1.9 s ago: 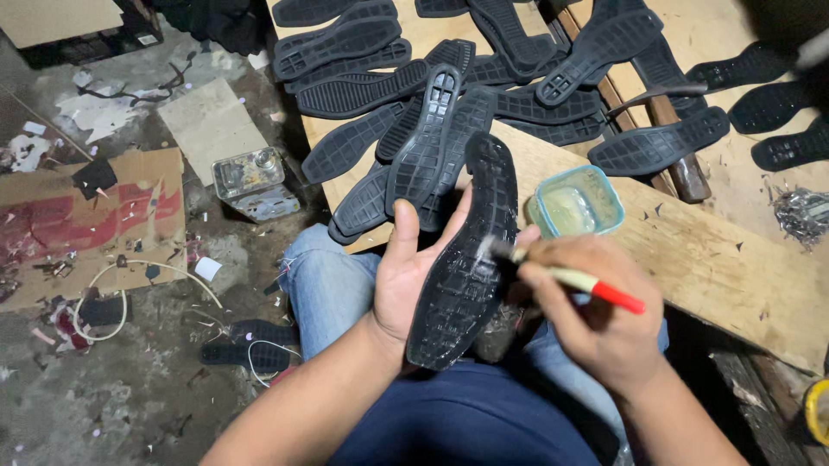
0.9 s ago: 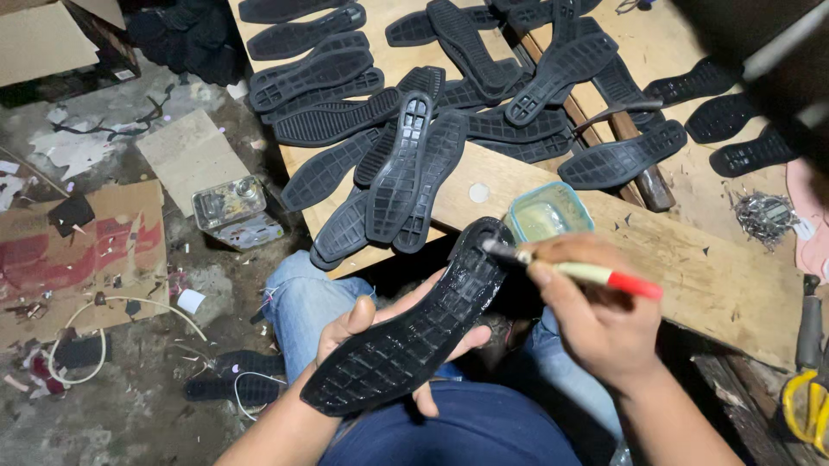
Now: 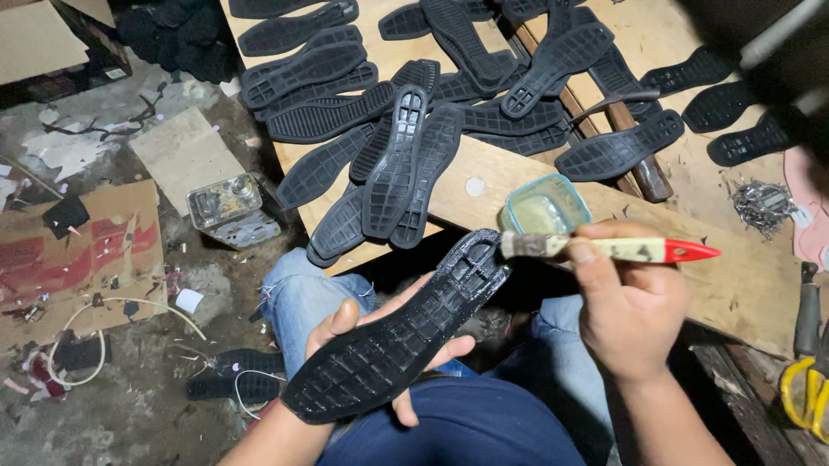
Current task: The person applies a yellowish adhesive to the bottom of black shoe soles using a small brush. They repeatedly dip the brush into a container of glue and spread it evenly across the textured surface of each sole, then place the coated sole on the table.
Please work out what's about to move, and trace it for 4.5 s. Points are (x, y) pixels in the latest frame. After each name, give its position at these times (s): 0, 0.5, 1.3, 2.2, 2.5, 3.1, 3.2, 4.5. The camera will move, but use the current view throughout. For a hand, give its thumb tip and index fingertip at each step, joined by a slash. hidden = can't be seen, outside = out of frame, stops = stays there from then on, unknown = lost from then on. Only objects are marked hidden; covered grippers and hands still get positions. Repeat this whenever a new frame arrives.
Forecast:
black rubber shoe sole: (399, 334) (397, 334) (418, 295) (421, 258) (433, 243) (449, 240) (448, 241) (463, 247)
small brush with red-tipped cream handle: (609, 249) (600, 263) (512, 304) (485, 410) (480, 419) (475, 401) (476, 383) (446, 427)
left hand: (346, 297)/(442, 278) (347, 305)/(434, 278) (349, 251)/(441, 226) (350, 213)/(436, 184) (369, 199)/(445, 169) (397, 196)/(454, 169) (394, 194)/(451, 169) (408, 198)/(475, 170)
right hand: (582, 246)/(584, 233) (572, 264)/(574, 255) (492, 309)/(499, 288) (453, 398)/(457, 377) (448, 403)/(447, 380) (455, 391)/(450, 364) (459, 394)/(450, 363) (428, 418)/(428, 405)

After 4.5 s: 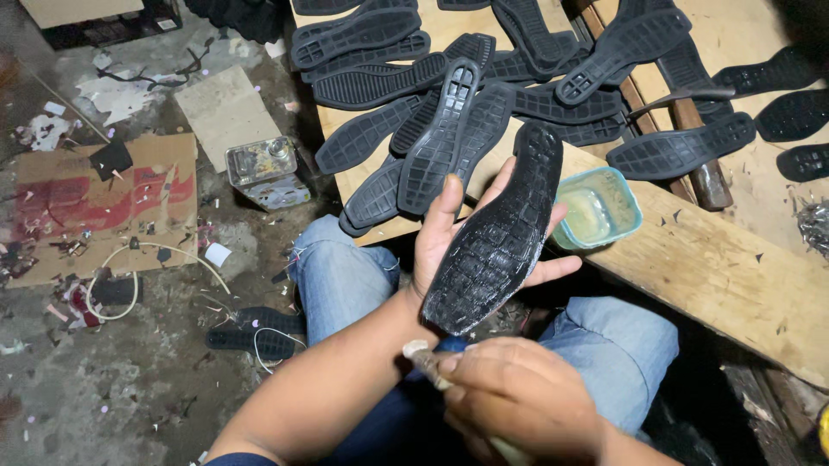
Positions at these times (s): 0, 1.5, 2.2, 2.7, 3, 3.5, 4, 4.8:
black rubber shoe sole: (499, 233) (474, 257) (449, 308) (420, 320) (407, 307) (464, 303) (520, 306) (792, 182)
small brush with red-tipped cream handle: (473, 408) (540, 366) (577, 319) (705, 218) (666, 253) stops
left hand: (448, 175)/(522, 154) (402, 212)/(503, 189) (378, 237)/(508, 244) (347, 252)/(477, 268) (346, 243)/(466, 250) (435, 213)/(544, 250) (433, 216)/(519, 247) (503, 152)/(493, 149)
right hand: (446, 398)/(449, 384) (517, 363)/(526, 344) (538, 319)/(552, 290) (685, 215)/(721, 202) (654, 251)/(680, 246) (625, 283)/(549, 276) (658, 318)/(572, 258) outside

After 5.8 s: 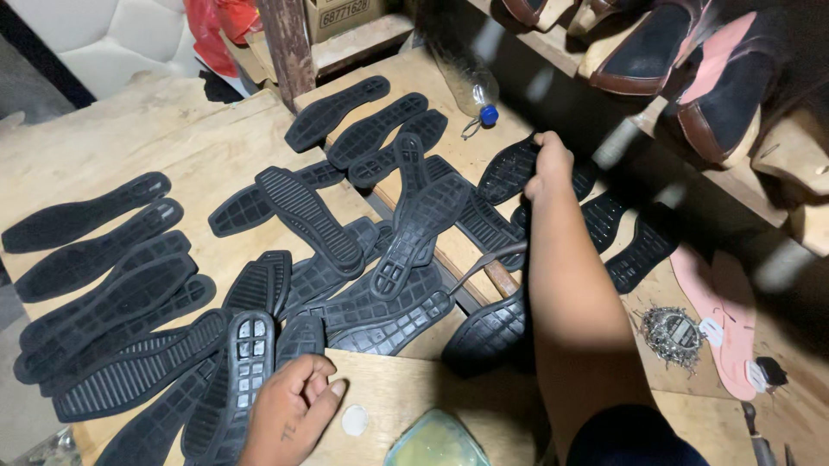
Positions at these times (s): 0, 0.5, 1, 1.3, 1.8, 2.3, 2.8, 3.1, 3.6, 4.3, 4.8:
black rubber shoe sole: (516, 166) (517, 171) (523, 171) (525, 172) (520, 183) stops
clear plastic bottle with blue cap: (464, 78) (464, 78) (464, 78) (464, 78) (464, 78) (466, 76) (468, 73) (461, 54) (653, 393) outside outside
left hand: (341, 385)/(329, 379) (338, 384)/(328, 378) (339, 385)/(327, 379) (340, 385)/(328, 379) (342, 392)/(332, 385) (346, 396)/(333, 388) (350, 398)/(336, 391) (356, 375)/(341, 371) (350, 352)/(333, 340) (299, 375)/(290, 361) outside
right hand: (536, 120)/(529, 128) (542, 126)/(546, 138) (552, 117)/(564, 137) (568, 117)/(569, 130) (475, 147)/(480, 109) (472, 131)/(481, 99) (478, 87)/(477, 81) (543, 105)/(536, 96) outside outside outside

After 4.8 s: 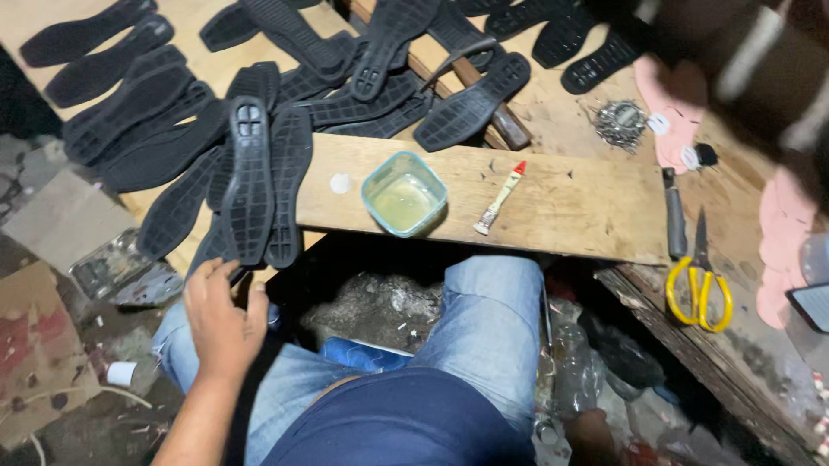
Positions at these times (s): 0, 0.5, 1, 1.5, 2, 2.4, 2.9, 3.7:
small brush with red-tipped cream handle: (501, 198) (501, 198) (510, 193) (439, 183) (411, 182) (440, 178) (465, 205) (355, 296)
black rubber shoe sole: (247, 181) (251, 181) (220, 260) (269, 393) outside (165, 429) (232, 362) (294, 271)
left hand: (257, 287)/(233, 264) (279, 241)/(226, 213) (225, 293)/(230, 234) (247, 420)/(264, 341) (89, 447)/(100, 428) (116, 401)/(202, 352) (198, 368)/(284, 330) (269, 266)/(319, 210)
right hand: (557, 396)/(576, 403) (568, 277)/(581, 268) (508, 179)/(539, 160) (454, 187)/(455, 178) (422, 192)/(431, 178) (457, 183)/(461, 171) (492, 194)/(491, 192) (418, 271)/(410, 251)

